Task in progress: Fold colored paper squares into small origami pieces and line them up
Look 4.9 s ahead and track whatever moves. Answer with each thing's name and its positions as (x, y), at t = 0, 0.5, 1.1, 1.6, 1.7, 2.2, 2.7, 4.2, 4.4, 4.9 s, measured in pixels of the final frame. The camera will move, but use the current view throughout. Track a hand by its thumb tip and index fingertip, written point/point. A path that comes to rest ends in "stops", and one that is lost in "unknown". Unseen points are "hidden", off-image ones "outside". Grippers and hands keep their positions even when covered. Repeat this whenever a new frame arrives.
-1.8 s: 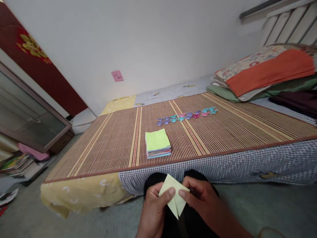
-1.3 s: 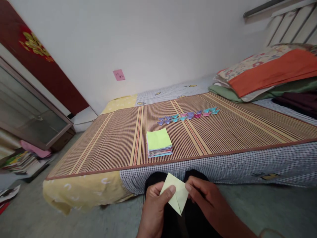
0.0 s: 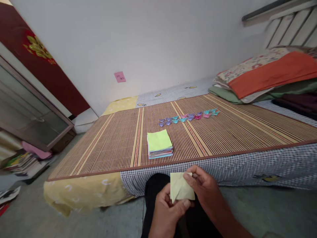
pale yellow origami paper: (181, 187) (178, 180) (179, 190) (176, 184) (176, 184) (177, 184) (178, 187) (179, 185) stops
left hand: (188, 198)/(185, 186) (179, 188)/(178, 185) (177, 192)/(175, 182) (180, 193)/(179, 189) (180, 191)/(181, 193) (180, 186)/(177, 182) (180, 184)/(182, 196) (179, 191)/(172, 186) (176, 191)/(171, 187) (178, 193)/(174, 195)
right hand: (183, 173)/(187, 179) (182, 183)/(187, 186) (183, 187)/(180, 179) (182, 188)/(183, 197) (181, 187)/(183, 198) (180, 185)/(186, 198) (181, 184)/(187, 198) (185, 178)/(193, 190) (186, 179)/(192, 191) (186, 183)/(191, 194)

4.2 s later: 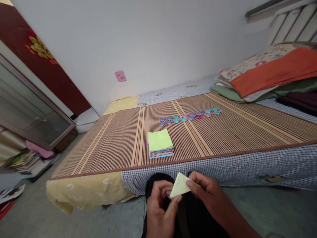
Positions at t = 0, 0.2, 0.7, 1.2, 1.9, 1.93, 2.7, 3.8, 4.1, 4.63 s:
left hand: (179, 192)/(172, 186) (177, 191)/(172, 187) (179, 194)/(175, 195) (176, 190)/(177, 198) (174, 189)/(167, 191) (175, 189)/(167, 190) (174, 191)/(171, 196) (178, 192)/(180, 193) (176, 189)/(176, 193) (179, 188)/(180, 191)
right hand: (186, 178)/(194, 191) (187, 179)/(193, 192) (187, 183)/(192, 195) (186, 183)/(190, 196) (181, 188)/(186, 198) (181, 187)/(186, 198) (183, 185)/(188, 196) (181, 189)/(185, 198) (181, 188)/(184, 198) (185, 188)/(178, 186)

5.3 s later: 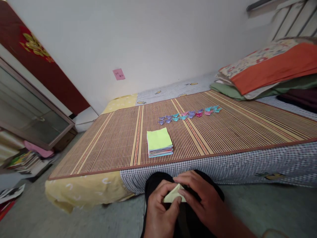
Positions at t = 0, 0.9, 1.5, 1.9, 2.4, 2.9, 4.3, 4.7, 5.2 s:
pale yellow origami paper: (175, 194) (181, 198) (178, 188) (177, 186) (167, 173) (163, 141) (162, 121) (157, 118) (158, 117)
left hand: (181, 196)/(183, 193) (177, 194)/(174, 193) (171, 187)/(173, 196) (173, 188)/(175, 202) (162, 174)/(165, 187) (169, 142)/(167, 145) (163, 120)/(163, 120) (155, 121)/(156, 122) (155, 122)/(153, 117)
right hand: (183, 188)/(176, 184) (181, 184)/(184, 193) (176, 193)/(178, 193) (177, 188)/(187, 197) (184, 166)/(183, 171) (165, 136)/(169, 144) (164, 114)/(164, 119) (160, 120)/(162, 113) (162, 116)/(165, 109)

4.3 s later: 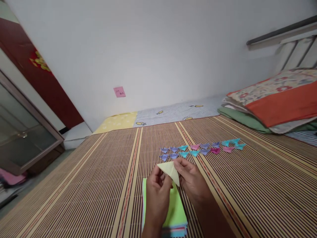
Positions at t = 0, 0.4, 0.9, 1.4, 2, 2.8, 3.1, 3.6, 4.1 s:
pale yellow origami paper: (170, 171) (162, 165) (164, 165) (168, 170) (167, 170) (167, 172) (168, 177) (174, 178) (174, 181)
left hand: (173, 171)/(172, 170) (160, 170)/(161, 170) (159, 171)/(156, 161) (163, 174)/(160, 162) (163, 172)/(165, 164) (162, 167)/(161, 166) (164, 168)/(162, 168) (166, 175)/(170, 171) (172, 183)/(174, 179)
right hand: (174, 161)/(173, 165) (168, 170)/(171, 158) (172, 165)/(177, 156) (175, 168)/(172, 164) (172, 167)/(170, 166) (170, 166)/(168, 164) (168, 168)/(166, 168) (173, 163)/(173, 167) (170, 165)/(170, 169)

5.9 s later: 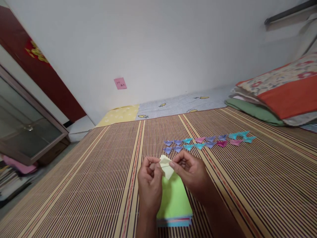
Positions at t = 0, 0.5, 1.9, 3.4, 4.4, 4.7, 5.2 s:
pale yellow origami paper: (166, 166) (166, 165) (171, 167) (172, 170) (170, 158) (170, 161) (166, 156)
left hand: (163, 160)/(160, 164) (163, 159)/(160, 166) (169, 163)/(172, 169) (172, 165)/(171, 175) (164, 159)/(164, 159) (163, 161)/(166, 162) (165, 162)/(168, 159)
right hand: (170, 161)/(173, 165) (171, 162)/(174, 163) (173, 159)/(173, 164) (171, 163)/(171, 164) (171, 162)/(171, 157) (171, 164)/(167, 160) (172, 162)/(168, 162)

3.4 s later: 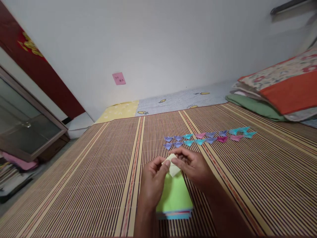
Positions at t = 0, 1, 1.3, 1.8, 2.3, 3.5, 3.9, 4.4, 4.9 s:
pale yellow origami paper: (173, 165) (171, 153) (171, 156) (167, 151) (167, 157) (164, 162) (164, 155) stops
left hand: (173, 160)/(172, 170) (165, 154)/(164, 154) (164, 156)/(167, 157) (166, 157)/(169, 154) (165, 160)/(165, 157) (158, 153)/(154, 154) (154, 154)/(158, 154) (167, 159)/(169, 158) (163, 156)/(165, 160)
right hand: (172, 158)/(171, 159) (171, 157)/(172, 152) (172, 159)/(168, 155) (173, 157)/(169, 157) (173, 160)/(167, 158) (170, 166)/(160, 159) (170, 160)/(164, 158) (172, 157)/(170, 160) (173, 156)/(175, 159)

